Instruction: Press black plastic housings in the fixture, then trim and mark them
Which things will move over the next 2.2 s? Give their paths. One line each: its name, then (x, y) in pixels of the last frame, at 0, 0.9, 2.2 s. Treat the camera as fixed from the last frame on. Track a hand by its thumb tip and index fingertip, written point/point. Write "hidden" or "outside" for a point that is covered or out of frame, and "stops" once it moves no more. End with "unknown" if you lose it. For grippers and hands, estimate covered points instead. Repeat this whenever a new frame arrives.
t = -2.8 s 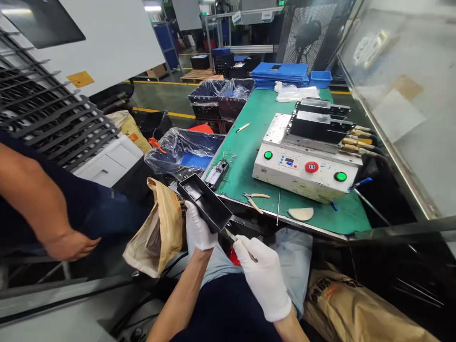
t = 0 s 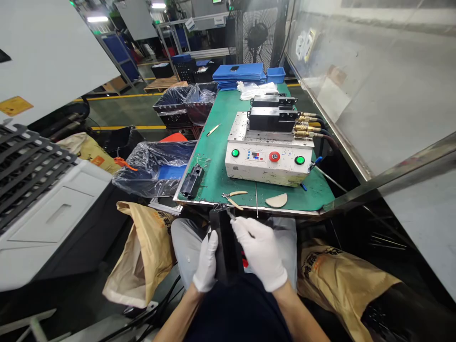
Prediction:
small trimming knife: (236, 221) (232, 229) (247, 215)
right hand: (237, 221)/(231, 229) (229, 229)/(224, 241) (248, 212)/(246, 228)

